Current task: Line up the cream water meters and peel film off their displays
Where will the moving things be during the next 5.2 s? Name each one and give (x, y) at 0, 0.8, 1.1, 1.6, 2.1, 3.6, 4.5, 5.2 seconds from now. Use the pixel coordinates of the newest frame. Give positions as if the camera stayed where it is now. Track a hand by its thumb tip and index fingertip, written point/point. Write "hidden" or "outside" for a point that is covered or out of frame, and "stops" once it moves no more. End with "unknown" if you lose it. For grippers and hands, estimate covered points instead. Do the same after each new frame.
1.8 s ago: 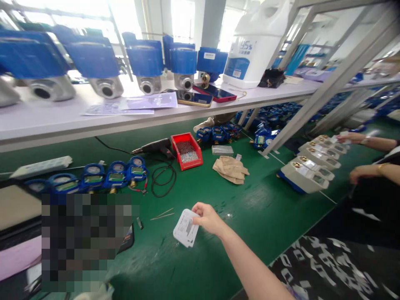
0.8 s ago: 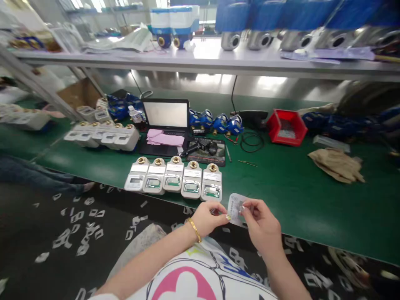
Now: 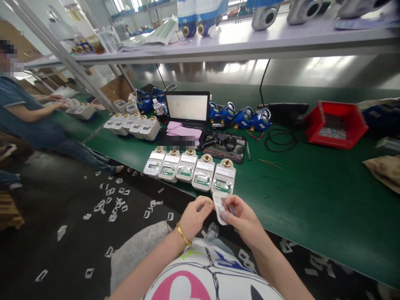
grey faceplate label with window: (221, 207) (195, 200) (180, 187) (171, 179) (176, 177) (159, 172) (166, 168) (165, 168)
left hand: (216, 205)/(216, 212) (200, 211)/(197, 210) (182, 195)/(182, 195) (175, 190)/(174, 191) (177, 187)/(177, 190) (155, 175)/(155, 180) (158, 173)/(157, 179) (158, 173)/(158, 178)
right hand: (223, 215)/(226, 208) (200, 207)/(204, 203) (181, 193)/(191, 192) (171, 188)/(183, 184) (177, 188)/(185, 183) (166, 178)/(167, 184) (172, 176)/(170, 182) (172, 175)/(170, 181)

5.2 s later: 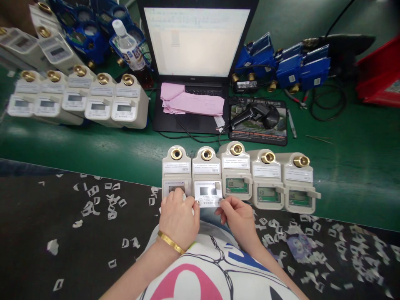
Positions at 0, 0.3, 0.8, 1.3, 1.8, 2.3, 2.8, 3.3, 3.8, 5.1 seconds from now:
stack of grey faceplate labels: hidden hidden hidden hidden hidden hidden hidden (276, 267) (334, 231) (296, 247)
left hand: (194, 202)/(193, 208) (194, 202)/(193, 207) (195, 201)/(192, 206) (194, 199)/(192, 203) (195, 200)/(189, 198) (195, 200)/(189, 199) (210, 219)/(205, 218) (281, 259)/(296, 233) (243, 199)/(237, 177) (318, 233)/(307, 218)
right hand: (220, 201)/(222, 212) (220, 201)/(222, 212) (220, 200)/(222, 211) (219, 199)/(221, 211) (219, 198)/(224, 199) (249, 217)/(248, 191) (294, 234)/(286, 235) (283, 235)/(261, 218) (350, 242)/(317, 226) (316, 253)/(299, 245)

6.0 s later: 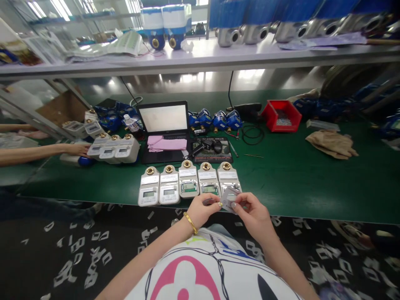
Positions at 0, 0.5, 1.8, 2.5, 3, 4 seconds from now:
stack of grey faceplate labels: (209, 203) (208, 209) (150, 219) hidden hidden (175, 200)
grey faceplate label with window: (229, 199) (221, 210) (213, 204) (195, 196) (191, 187) (189, 186)
left hand: (222, 206)/(220, 203) (227, 216)/(221, 215) (159, 217)/(157, 224) (186, 202)/(188, 204) (182, 195)/(187, 195) (179, 191)/(182, 193)
right hand: (234, 204)/(236, 204) (223, 215)/(224, 211) (224, 206)/(230, 212) (201, 201)/(203, 202) (199, 190)/(201, 198) (197, 192)/(199, 198)

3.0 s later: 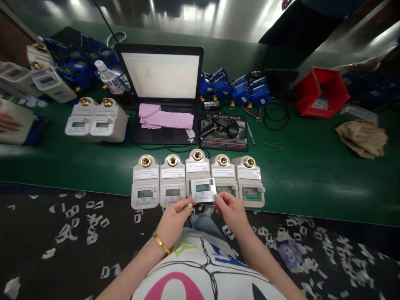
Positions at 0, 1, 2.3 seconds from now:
left hand: (194, 206)/(197, 200) (189, 199)/(191, 196) (188, 200)/(190, 196)

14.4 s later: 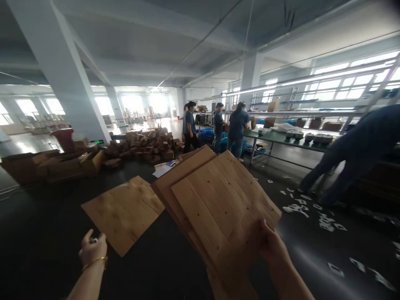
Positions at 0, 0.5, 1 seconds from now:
stack of grey faceplate labels: (94, 241) (171, 251) (169, 236)
stack of brown cardboard sheets: (214, 208) (213, 225) (185, 201)
brown cardboard sheet: (123, 213) outside hidden
left hand: (112, 231)/(104, 227) (174, 231)/(172, 225) (169, 218)/(165, 214)
right hand: (257, 219)/(258, 216) (282, 245)/(290, 241) (262, 232)/(256, 235)

